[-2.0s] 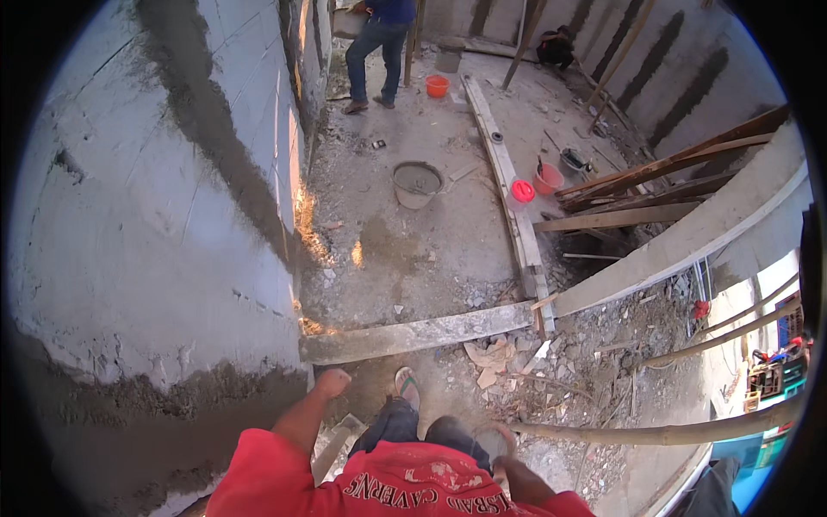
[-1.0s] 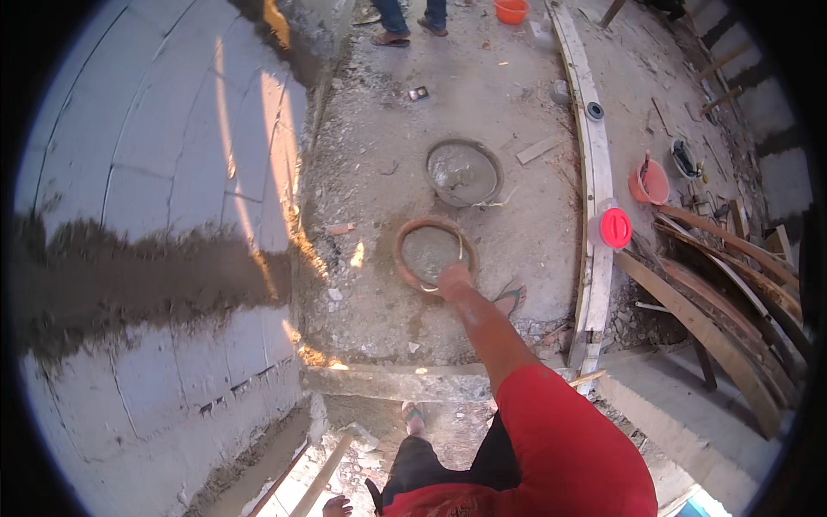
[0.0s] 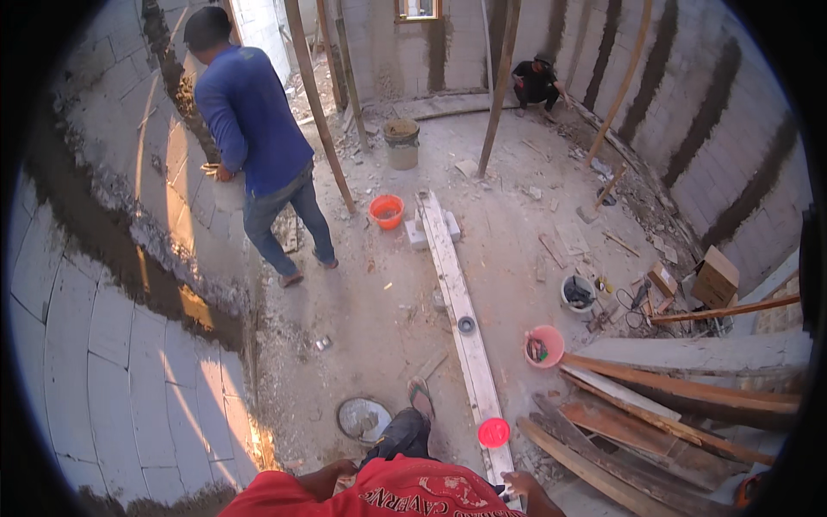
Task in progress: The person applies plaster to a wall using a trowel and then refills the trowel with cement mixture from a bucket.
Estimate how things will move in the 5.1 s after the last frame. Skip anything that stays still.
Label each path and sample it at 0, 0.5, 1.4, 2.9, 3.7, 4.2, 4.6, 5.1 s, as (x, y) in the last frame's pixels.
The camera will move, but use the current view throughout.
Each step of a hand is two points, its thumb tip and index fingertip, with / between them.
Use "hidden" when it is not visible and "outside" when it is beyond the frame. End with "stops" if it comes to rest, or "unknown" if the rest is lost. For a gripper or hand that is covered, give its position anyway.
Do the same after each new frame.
left hand: (358, 472)/(359, 474) (391, 249)/(392, 253) (397, 198)/(396, 202) (411, 135)/(399, 138) (330, 136)/(328, 142) (320, 123)/(320, 129) (291, 103)/(285, 111) (284, 93)/(283, 101)
right hand: (502, 474)/(504, 480) (483, 359)/(487, 370) (356, 136)/(352, 148) (445, 106)/(444, 116) (373, 108)/(375, 112) (336, 111)/(342, 117) (300, 93)/(303, 97) (314, 92)/(319, 94)

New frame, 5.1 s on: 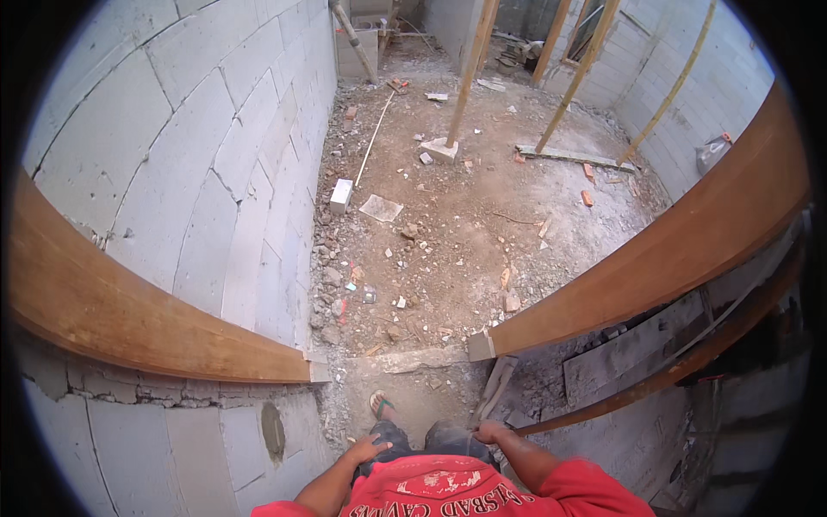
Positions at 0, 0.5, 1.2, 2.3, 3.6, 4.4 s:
left hand: (390, 444)/(377, 429) (370, 372)/(385, 364) (405, 200)/(400, 206) (471, 128)/(469, 132) (482, 74)/(480, 78) (483, 59)/(483, 62)
right hand: (472, 440)/(478, 436) (419, 341)/(426, 341) (505, 229)/(505, 236) (537, 183)/(535, 186) (538, 88)/(538, 93) (534, 76)/(535, 80)

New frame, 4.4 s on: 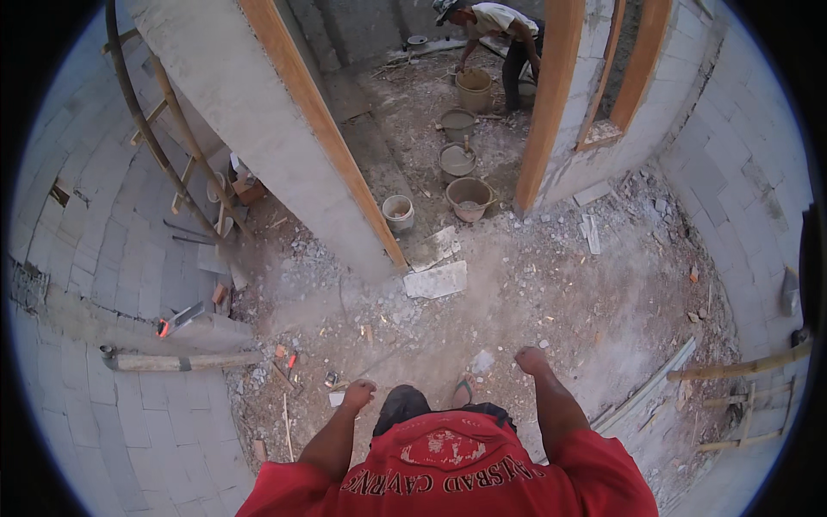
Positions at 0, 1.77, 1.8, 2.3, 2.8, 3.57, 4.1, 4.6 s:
left hand: (373, 387)/(376, 388) (412, 209)/(408, 214) (407, 210)/(403, 214) (403, 186)/(405, 191) (390, 216)/(389, 222) (530, 44)/(523, 31) (531, 9)/(504, 5) (566, 40)/(536, 20)
right hand: (515, 355)/(518, 355) (494, 210)/(484, 201) (493, 208)/(483, 198) (495, 188)/(486, 181) (483, 182)/(474, 169) (570, 164)/(585, 166) (595, 169)/(600, 170) (564, 177)/(567, 179)

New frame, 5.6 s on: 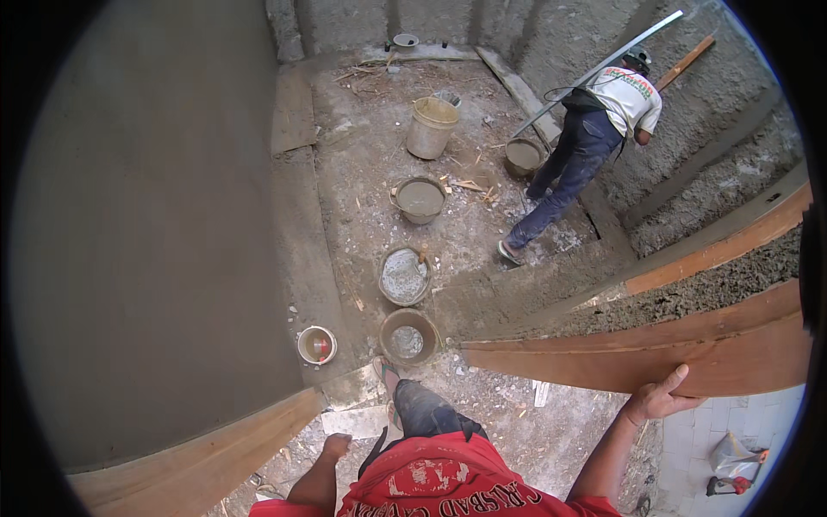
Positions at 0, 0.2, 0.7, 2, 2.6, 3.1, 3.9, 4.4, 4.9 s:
left hand: (354, 442)/(352, 440) (397, 392)/(397, 389) (367, 381)/(365, 377) (392, 489)/(392, 487) outside outside outside outside outside
right hand: (688, 366)/(709, 379) (687, 374)/(707, 390) (695, 390)/(713, 405) (418, 400)/(413, 376) (390, 427)/(390, 417) (368, 461)/(371, 453) (277, 460)/(279, 456) (195, 424)/(195, 423) (250, 514)/(250, 511)

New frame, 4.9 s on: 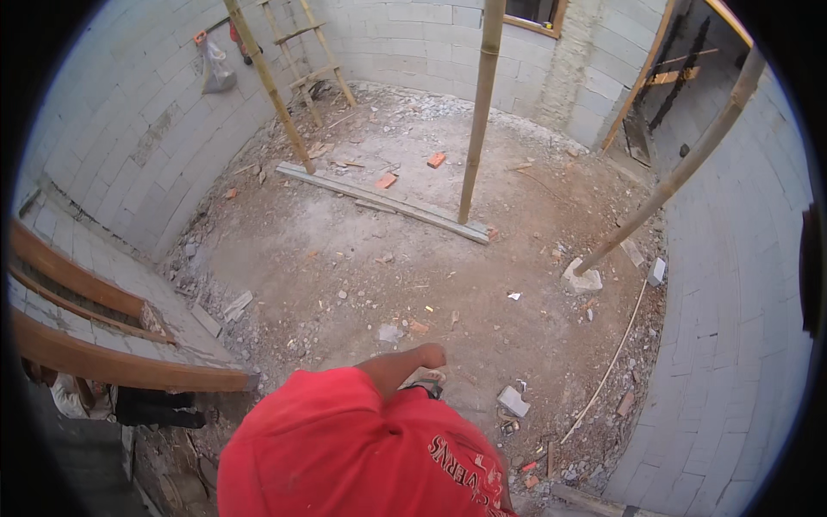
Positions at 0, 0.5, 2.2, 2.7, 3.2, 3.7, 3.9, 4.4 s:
white plastering trowel: (238, 305) (238, 305) (238, 305) (234, 306) (259, 305) (222, 276) (215, 283) hidden
left hand: (441, 364)/(437, 363) (359, 382)/(356, 382) (98, 360)/(92, 386) unknown
right hand: (486, 451)/(488, 450) (531, 401)/(531, 400) (268, 281)/(276, 280) (223, 311)/(223, 307) (252, 302)/(253, 303) (216, 276)/(218, 280) (214, 283)/(214, 283) (245, 338)/(243, 333)

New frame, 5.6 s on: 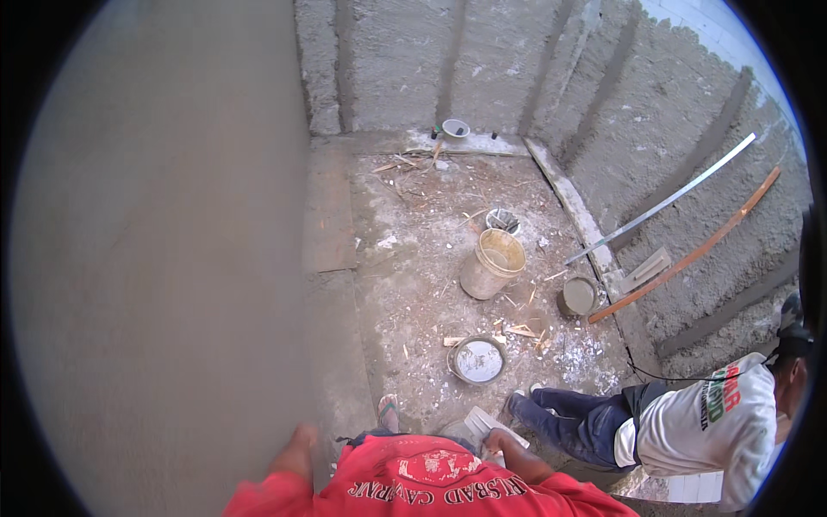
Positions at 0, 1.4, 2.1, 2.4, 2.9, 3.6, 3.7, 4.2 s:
white plastering trowel: (494, 429) (436, 159) (401, 118) (380, 135) (367, 147) (405, 145) (401, 149) (363, 129)
left hand: (321, 429)/(321, 428) (359, 195)/(357, 200) (386, 141)/(383, 144) (392, 138)/(391, 140) (382, 140)/(381, 140) (391, 151)/(388, 152) (395, 149)/(392, 151) (388, 150)/(386, 152)
right hand: (486, 449)/(486, 442) (442, 185)/(457, 189) (408, 138)/(416, 143) (383, 154)/(388, 158) (370, 169)/(373, 170) (405, 157)/(404, 165) (405, 159)/(408, 162) (358, 145)/(366, 147)

